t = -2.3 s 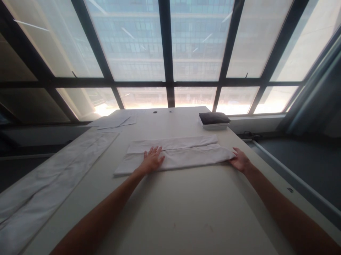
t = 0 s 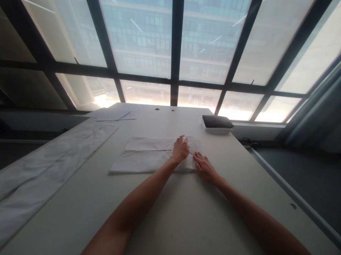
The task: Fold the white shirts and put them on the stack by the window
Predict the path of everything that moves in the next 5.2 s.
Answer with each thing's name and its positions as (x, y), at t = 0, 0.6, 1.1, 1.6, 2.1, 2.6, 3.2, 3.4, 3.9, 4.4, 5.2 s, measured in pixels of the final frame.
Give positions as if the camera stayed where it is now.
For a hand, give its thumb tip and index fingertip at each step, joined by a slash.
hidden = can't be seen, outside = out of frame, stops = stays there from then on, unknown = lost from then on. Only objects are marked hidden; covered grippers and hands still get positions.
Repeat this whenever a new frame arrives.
white shirt: (161, 155) (163, 156) (162, 155) (162, 155) (162, 156) (162, 158) (165, 161) stops
left hand: (188, 146)/(189, 140) (196, 161)/(191, 150) (192, 162)/(192, 149) (195, 166)/(191, 154) (192, 175)/(192, 163) (189, 163)/(186, 156) stops
right hand: (196, 163)/(192, 156) (191, 142)/(191, 138) (192, 153)/(187, 147) (200, 167)/(195, 162) (182, 144)/(183, 140) (184, 147)/(184, 142) (189, 152)/(187, 146) (185, 148)/(185, 143) (191, 144)/(189, 140) (205, 146)/(206, 141) (189, 155)/(186, 149)

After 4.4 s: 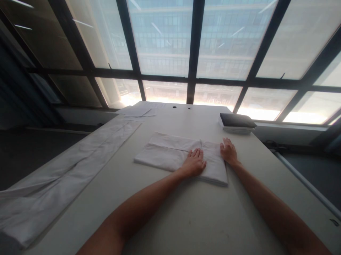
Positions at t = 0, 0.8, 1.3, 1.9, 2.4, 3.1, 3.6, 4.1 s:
left hand: (206, 162)/(202, 152) (204, 160)/(203, 152) (186, 148)/(186, 142) (198, 155)/(198, 148) (173, 143)/(171, 137) (154, 141)/(150, 137) (150, 145)/(143, 140) unknown
right hand: (222, 144)/(223, 139) (204, 151)/(202, 146) unknown

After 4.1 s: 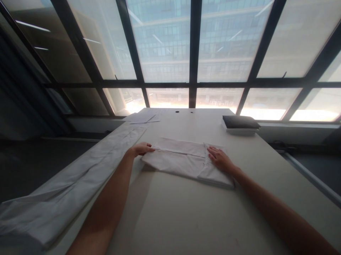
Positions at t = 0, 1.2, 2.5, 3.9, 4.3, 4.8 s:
white shirt: (188, 160) (201, 162) (200, 162) (199, 163) (199, 165) (197, 167)
right hand: (210, 155)/(207, 149) (209, 154)/(207, 148) (209, 154)/(206, 149) (209, 156)/(206, 149) (206, 157)/(201, 150) (206, 157)/(200, 150)

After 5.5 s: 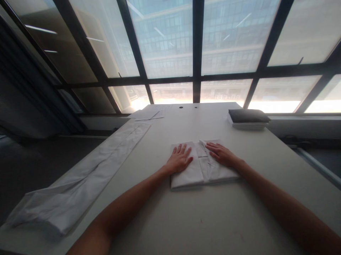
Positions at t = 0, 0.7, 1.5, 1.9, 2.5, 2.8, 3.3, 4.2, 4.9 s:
white shirt: (201, 163) (201, 161) (205, 161) (205, 160) (198, 158) (190, 163) (187, 165) (189, 165) (186, 162)
left hand: (193, 157)/(190, 148) (202, 176)/(205, 161) (201, 172)/(204, 160) (201, 170)/(204, 159) (200, 173)/(204, 163) (185, 156)/(189, 158) (178, 146)/(180, 149) (187, 167)/(186, 155) (197, 197)/(206, 181)
right hand: (210, 153)/(204, 145) (210, 153)/(204, 146) (226, 146)/(229, 149) (223, 150)/(221, 149) (205, 140)/(203, 139) (190, 143)/(191, 143) (178, 155)/(173, 154) (187, 146)/(187, 140) (190, 150)/(186, 144)

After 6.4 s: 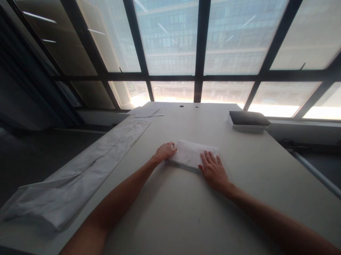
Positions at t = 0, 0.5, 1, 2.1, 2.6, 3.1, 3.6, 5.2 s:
white shirt: (194, 155) (201, 155) (196, 154) (203, 157) (220, 153) (255, 153) (246, 149) (260, 105)
left hand: (174, 148)/(174, 145) (200, 156)/(199, 146) (174, 141)/(175, 139) (178, 151)/(176, 148) (189, 155)/(179, 143) (193, 161)/(194, 160) (212, 149)/(217, 143) (221, 159)/(225, 145)
right hand: (200, 164)/(200, 154) (204, 162)/(206, 152) (221, 152)/(221, 150) (216, 155)/(212, 152) (224, 162)/(223, 152) (237, 158)/(237, 148) (235, 166)/(229, 156) (267, 116)/(272, 113)

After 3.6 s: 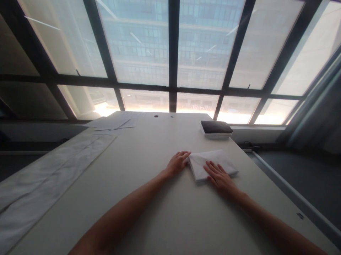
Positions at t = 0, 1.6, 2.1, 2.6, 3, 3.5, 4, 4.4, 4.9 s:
white shirt: (212, 164) (221, 119) (216, 116) (215, 120) (214, 126) stops
left hand: (187, 161)/(192, 155) (195, 171)/(198, 157) (195, 174)/(199, 159) (195, 174)/(200, 159) (193, 170)/(196, 160) (175, 159)/(178, 153) (178, 162)/(180, 156) (154, 172)/(158, 162) (20, 214)/(31, 196)
right hand: (209, 177)/(203, 168) (229, 127)/(232, 124) (221, 118)/(223, 117) (223, 122)/(226, 118) (203, 136)/(205, 131) (179, 154)/(179, 149) (179, 158)/(176, 155) stops

